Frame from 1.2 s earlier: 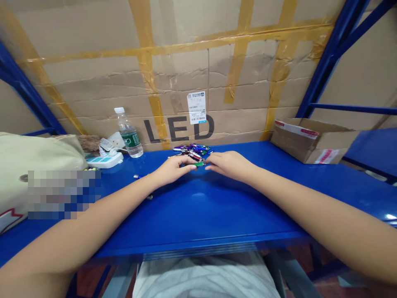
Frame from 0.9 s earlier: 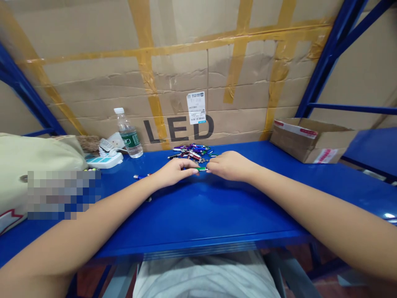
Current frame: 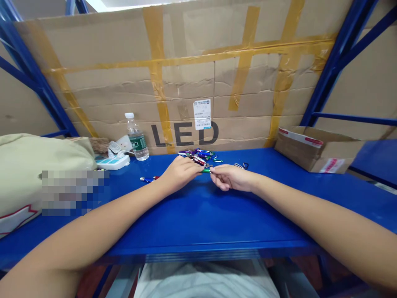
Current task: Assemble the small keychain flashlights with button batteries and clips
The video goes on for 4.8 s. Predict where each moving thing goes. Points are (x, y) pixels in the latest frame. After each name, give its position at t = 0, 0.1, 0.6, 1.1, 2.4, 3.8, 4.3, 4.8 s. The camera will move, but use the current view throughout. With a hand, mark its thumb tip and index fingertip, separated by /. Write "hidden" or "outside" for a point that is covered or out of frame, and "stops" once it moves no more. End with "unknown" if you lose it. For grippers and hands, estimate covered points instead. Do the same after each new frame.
green keychain flashlight: (205, 171) (202, 172) (190, 171) (192, 172) (185, 186) (192, 176) (191, 175) (184, 169)
green carabiner clip: hidden hidden (216, 162) (214, 166) (203, 178) (209, 168) (208, 168) (201, 175)
left hand: (201, 172)/(202, 169) (198, 171)/(202, 170) (196, 168)/(195, 167) (196, 173)/(198, 168) (196, 174)/(198, 175) (200, 177)/(198, 175) (200, 177)/(198, 174) (196, 169)/(192, 169)
right hand: (209, 168)/(214, 180) (209, 170)/(214, 181) (221, 164)/(219, 166) (221, 166)/(221, 168) (206, 182)/(207, 184) (209, 171)/(215, 176) (208, 169)/(215, 176) (204, 177)/(211, 184)

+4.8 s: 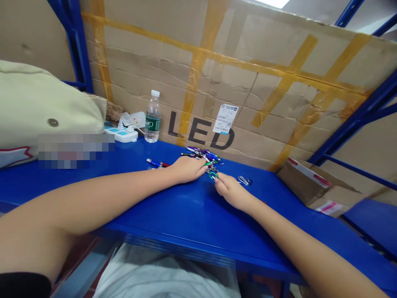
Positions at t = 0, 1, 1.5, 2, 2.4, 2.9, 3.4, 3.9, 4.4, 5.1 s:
green keychain flashlight: (208, 165) (213, 171) (212, 170) (211, 174) (216, 162) (223, 156) stops
red keychain flashlight: (165, 166) (165, 166) (165, 166) (165, 166) (165, 166) (165, 166) (165, 166) (176, 165) (199, 173) (209, 177)
green carabiner clip: (213, 175) (220, 170) (221, 168) (219, 171) (224, 165) hidden hidden hidden hidden hidden
left hand: (207, 168)/(202, 166) (211, 173)/(205, 171) (209, 174)/(205, 173) (210, 176)/(204, 174) (213, 163)/(208, 163) (204, 139)/(202, 140) (173, 154)/(174, 157) (172, 164)/(174, 165) (193, 175)/(194, 174) (204, 183)/(206, 181)
right hand: (214, 178)/(220, 187) (220, 174)/(223, 184) (224, 171)/(227, 181) (221, 173)/(224, 184) (224, 167)/(227, 175) (228, 172)/(225, 172) (221, 179)/(218, 180) (215, 182)/(207, 176) (213, 183)/(207, 183) (217, 174)/(217, 172)

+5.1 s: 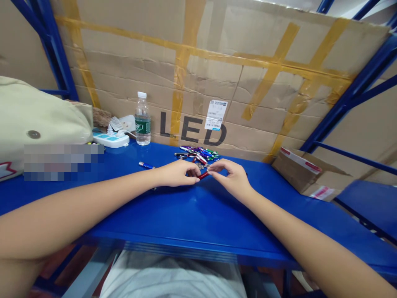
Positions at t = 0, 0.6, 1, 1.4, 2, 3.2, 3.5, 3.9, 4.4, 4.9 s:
red keychain flashlight: (202, 175) (202, 175) (202, 172) (200, 168) (196, 173) stops
right hand: (210, 172)/(210, 170) (211, 173)/(207, 173) (212, 172)/(209, 172) (215, 169)/(210, 167) (215, 174)/(208, 171) (216, 176)/(213, 177) (219, 177)/(214, 173) (212, 176)/(211, 172) (211, 173)/(209, 170) (212, 175)/(202, 176)

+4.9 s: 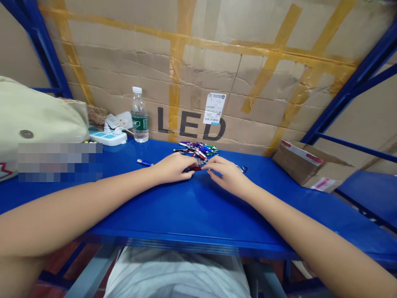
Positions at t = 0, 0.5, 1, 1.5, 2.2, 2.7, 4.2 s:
red keychain flashlight: (196, 168) (196, 167) (197, 169) (198, 169) (191, 159) (193, 164) (188, 148)
left hand: (192, 172)/(196, 171) (192, 171)/(196, 168) (192, 174)/(198, 172) (195, 174)/(200, 171) (193, 165)/(194, 163) (193, 169)/(195, 167) (189, 152)/(188, 149)
right hand: (211, 170)/(201, 171) (211, 171)/(199, 170) (210, 167)/(205, 164) (207, 170)/(204, 172) (211, 172)/(203, 167) (213, 169)/(206, 163) (200, 174)/(194, 166)

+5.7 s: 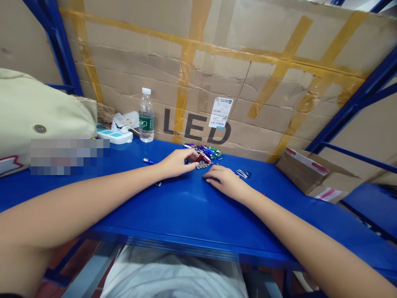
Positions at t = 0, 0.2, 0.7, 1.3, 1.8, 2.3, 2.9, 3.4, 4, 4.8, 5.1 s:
red keychain flashlight: (197, 159) (198, 161) (203, 168) (203, 174) (206, 173) (207, 174) (207, 175) (204, 168) (206, 171) (205, 172) (208, 171)
silver flashlight end cap: hidden hidden (221, 182) (214, 172) (214, 172) (214, 175) (214, 179) (213, 172) (216, 175) (215, 176) (218, 173)
left hand: (198, 164)/(199, 161) (198, 166)/(199, 163) (199, 174)/(202, 171) (197, 179)/(202, 176) (198, 177)/(203, 176) (202, 175)/(205, 175) (203, 176)/(206, 175) (204, 172)/(206, 170) (206, 174)/(208, 172) (205, 176)/(207, 173) (207, 174)/(206, 171)
right hand: (208, 179)/(202, 179) (209, 179)/(205, 179) (221, 183)/(217, 184) (215, 172)/(212, 172) (215, 174)/(213, 175) (216, 177)/(216, 179) (215, 179)/(215, 185) (213, 171)/(213, 179) (217, 173)/(216, 185) (215, 173)/(216, 188) (217, 166)/(219, 185)

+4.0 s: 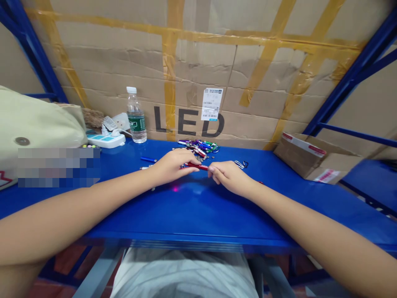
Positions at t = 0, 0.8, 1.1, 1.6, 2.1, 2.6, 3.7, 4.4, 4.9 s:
right hand: (210, 167)/(211, 179) (208, 167)/(211, 182) (209, 160)/(212, 179) (208, 165)/(210, 169) (209, 166)/(212, 166) (208, 172)/(212, 172) (206, 178)/(212, 179) (205, 171)/(211, 181) (206, 163)/(213, 178)

